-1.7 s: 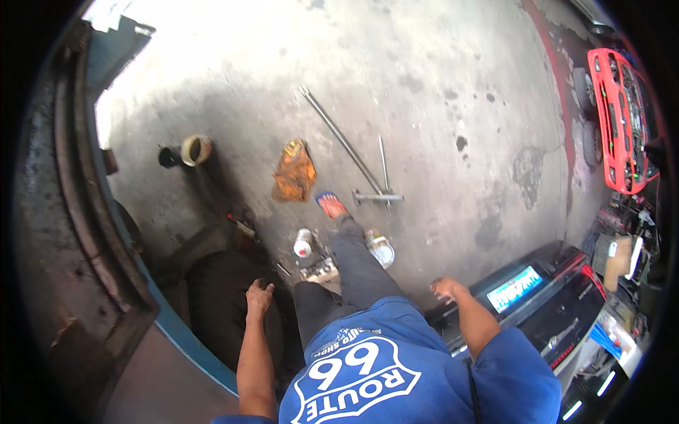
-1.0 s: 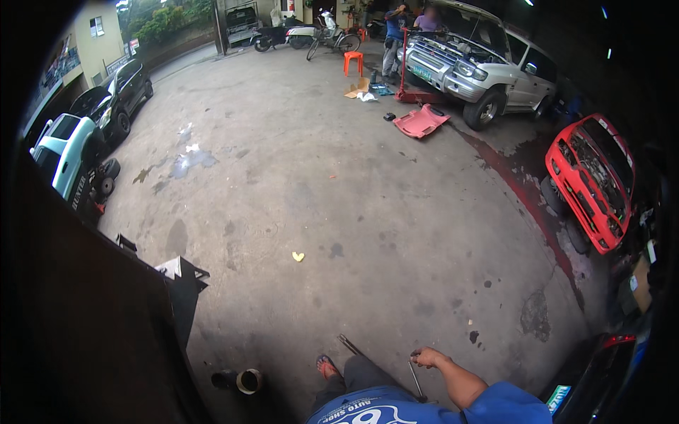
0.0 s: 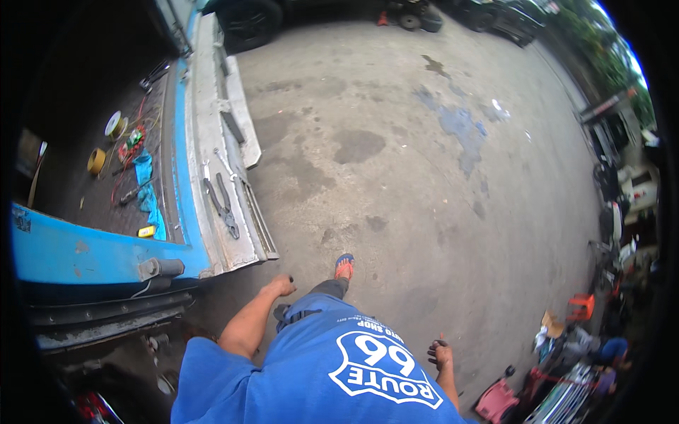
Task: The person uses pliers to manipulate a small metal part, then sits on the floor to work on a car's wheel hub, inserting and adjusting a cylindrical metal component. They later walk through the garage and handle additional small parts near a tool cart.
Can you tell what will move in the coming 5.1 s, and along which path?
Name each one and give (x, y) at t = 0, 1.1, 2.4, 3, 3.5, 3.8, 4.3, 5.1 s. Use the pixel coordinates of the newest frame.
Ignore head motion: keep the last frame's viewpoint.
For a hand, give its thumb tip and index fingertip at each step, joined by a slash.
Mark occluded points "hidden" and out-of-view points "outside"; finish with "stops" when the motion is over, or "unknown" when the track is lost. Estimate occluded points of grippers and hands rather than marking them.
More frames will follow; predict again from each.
left hand: (296, 287)/(290, 280) (279, 110)/(277, 117) (207, 38)/(204, 44) (193, 55)/(193, 60) (167, 23)/(167, 25) (157, 23)/(158, 25) (138, 44)/(140, 45) (126, 38)/(129, 41)
right hand: (432, 344)/(431, 343) (381, 65)/(383, 69) outside outside outside (191, 1)/(190, 4) (168, 12)/(171, 13) (144, 18)/(147, 18)

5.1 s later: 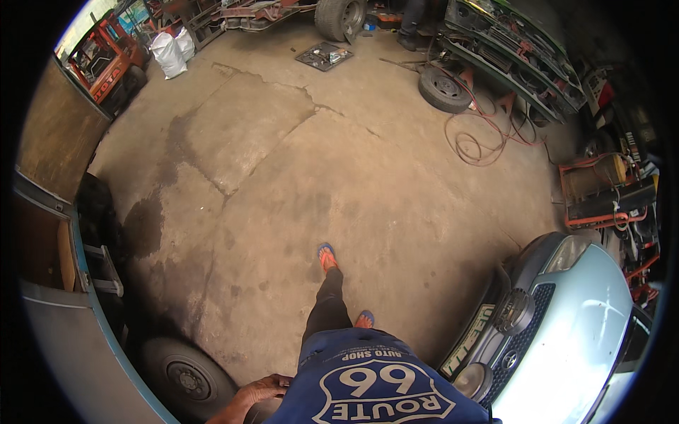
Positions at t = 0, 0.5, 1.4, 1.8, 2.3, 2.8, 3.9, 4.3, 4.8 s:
left hand: (293, 393)/(298, 387) (226, 224)/(237, 251) (259, 41)/(260, 47) (246, 16)/(248, 18) (240, 8)/(241, 8) (240, 0)/(242, 4) outside stops
right hand: (405, 355)/(409, 356) (402, 201)/(402, 218) (290, 14)/(293, 16) (274, 2)/(279, 2) (247, 0)/(249, 3) outside outside stops

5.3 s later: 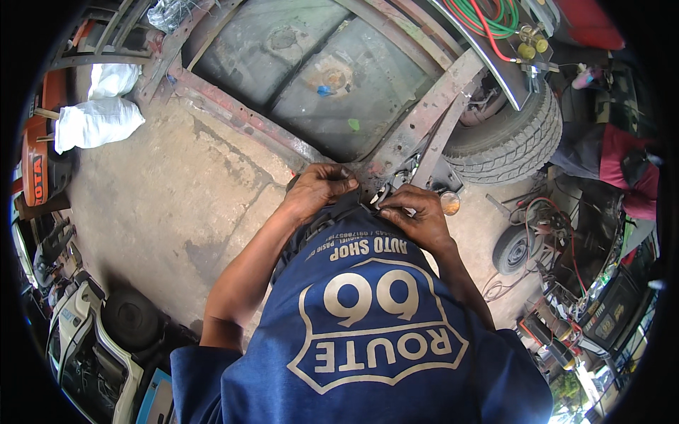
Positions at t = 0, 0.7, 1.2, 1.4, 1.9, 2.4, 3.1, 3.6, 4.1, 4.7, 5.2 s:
left hand: (356, 184)/(355, 185) (367, 183)/(365, 179) (360, 178)/(368, 173) (362, 178)/(367, 176) (349, 211)/(343, 210) (345, 225)/(352, 203) (349, 228)/(357, 220) (359, 228)/(378, 205) (313, 233)/(317, 219) (317, 257)/(318, 250) (367, 307)/(359, 298)
right hand: (383, 215)/(384, 206) (376, 204)/(381, 196) (352, 216)/(351, 213) (369, 204)/(354, 203) (376, 184)/(366, 180) (375, 191)/(371, 188) (390, 226)/(390, 219) (451, 256)/(450, 246) (447, 224)/(448, 213) (379, 292)/(380, 291) (352, 303)/(353, 299)

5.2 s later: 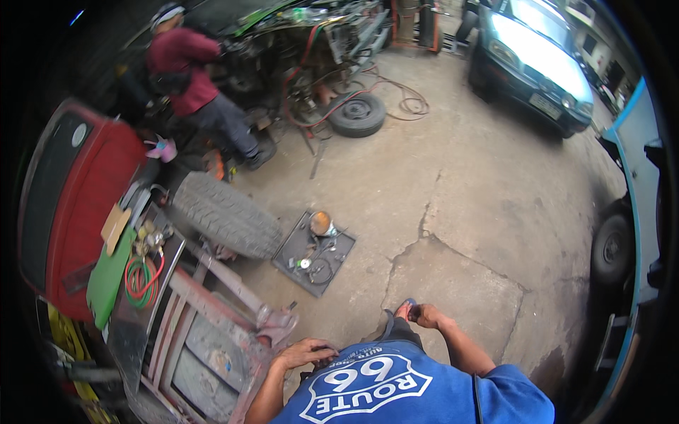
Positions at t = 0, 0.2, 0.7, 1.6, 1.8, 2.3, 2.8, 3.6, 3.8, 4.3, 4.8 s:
left hand: (332, 355)/(334, 357) (333, 308)/(329, 312) (366, 237)/(362, 242) (428, 126)/(427, 130) (429, 108)/(426, 110) (411, 46)/(409, 49) (412, 50)/(413, 52) (355, 27)/(355, 30) (345, 29)/(345, 31) (287, 27)/(288, 29) (269, 26)/(270, 27)
right hand: (410, 320)/(410, 318) (460, 312)/(461, 311) (485, 253)/(485, 259) (501, 126)/(500, 129) (491, 101)/(487, 103) (464, 63)/(461, 64) (419, 26)/(418, 28) (353, 9)/(350, 10) (337, 9)/(334, 10) (325, 20)/(325, 22) (275, 16)/(274, 17)

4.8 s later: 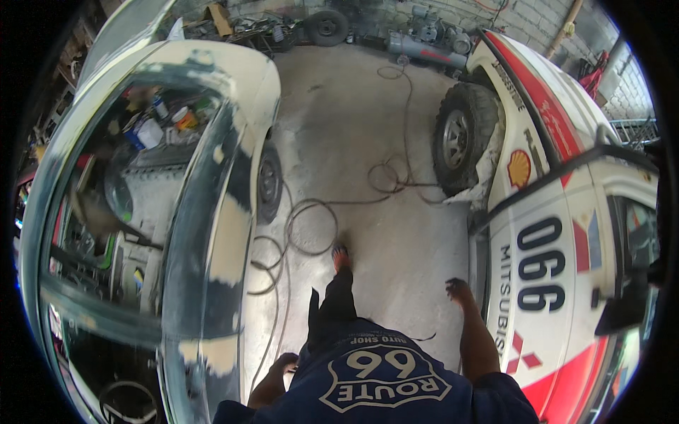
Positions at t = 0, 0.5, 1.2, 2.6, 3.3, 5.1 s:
left hand: (302, 358)/(303, 358) (293, 179)/(293, 183) (290, 60)/(289, 62) (226, 79)/(226, 82) (247, 53)/(245, 55) (229, 54)/(234, 54)
right hand: (446, 289)/(444, 285) (411, 212)/(409, 215) (352, 51)/(351, 53) (249, 64)/(251, 62) (247, 54)/(246, 54) (232, 50)/(225, 50)

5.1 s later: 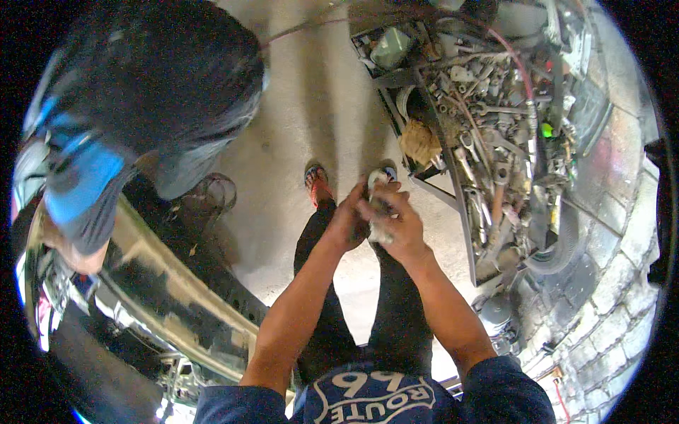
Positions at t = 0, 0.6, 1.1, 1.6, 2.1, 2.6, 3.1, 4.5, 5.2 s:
small dirty white rag: (379, 204) outside (367, 420) (396, 414) (423, 404) (464, 380) (489, 377) (485, 372) (450, 385)
left hand: (367, 187)/(386, 185) outside/(316, 403) (375, 415)/(369, 416) (395, 412)/(392, 405) (425, 403)/(430, 392) (462, 379)/(468, 362) (486, 375)/(484, 364) (494, 375)/(482, 371) (461, 379)/(455, 373)
right hand: (375, 219)/(361, 203) (382, 423)/outside (376, 423)/(373, 419) (402, 421)/(402, 415) (432, 409)/(433, 401) (474, 387)/(473, 378) (504, 384)/(501, 377) (491, 372)/(486, 360) (459, 384)/(455, 377)

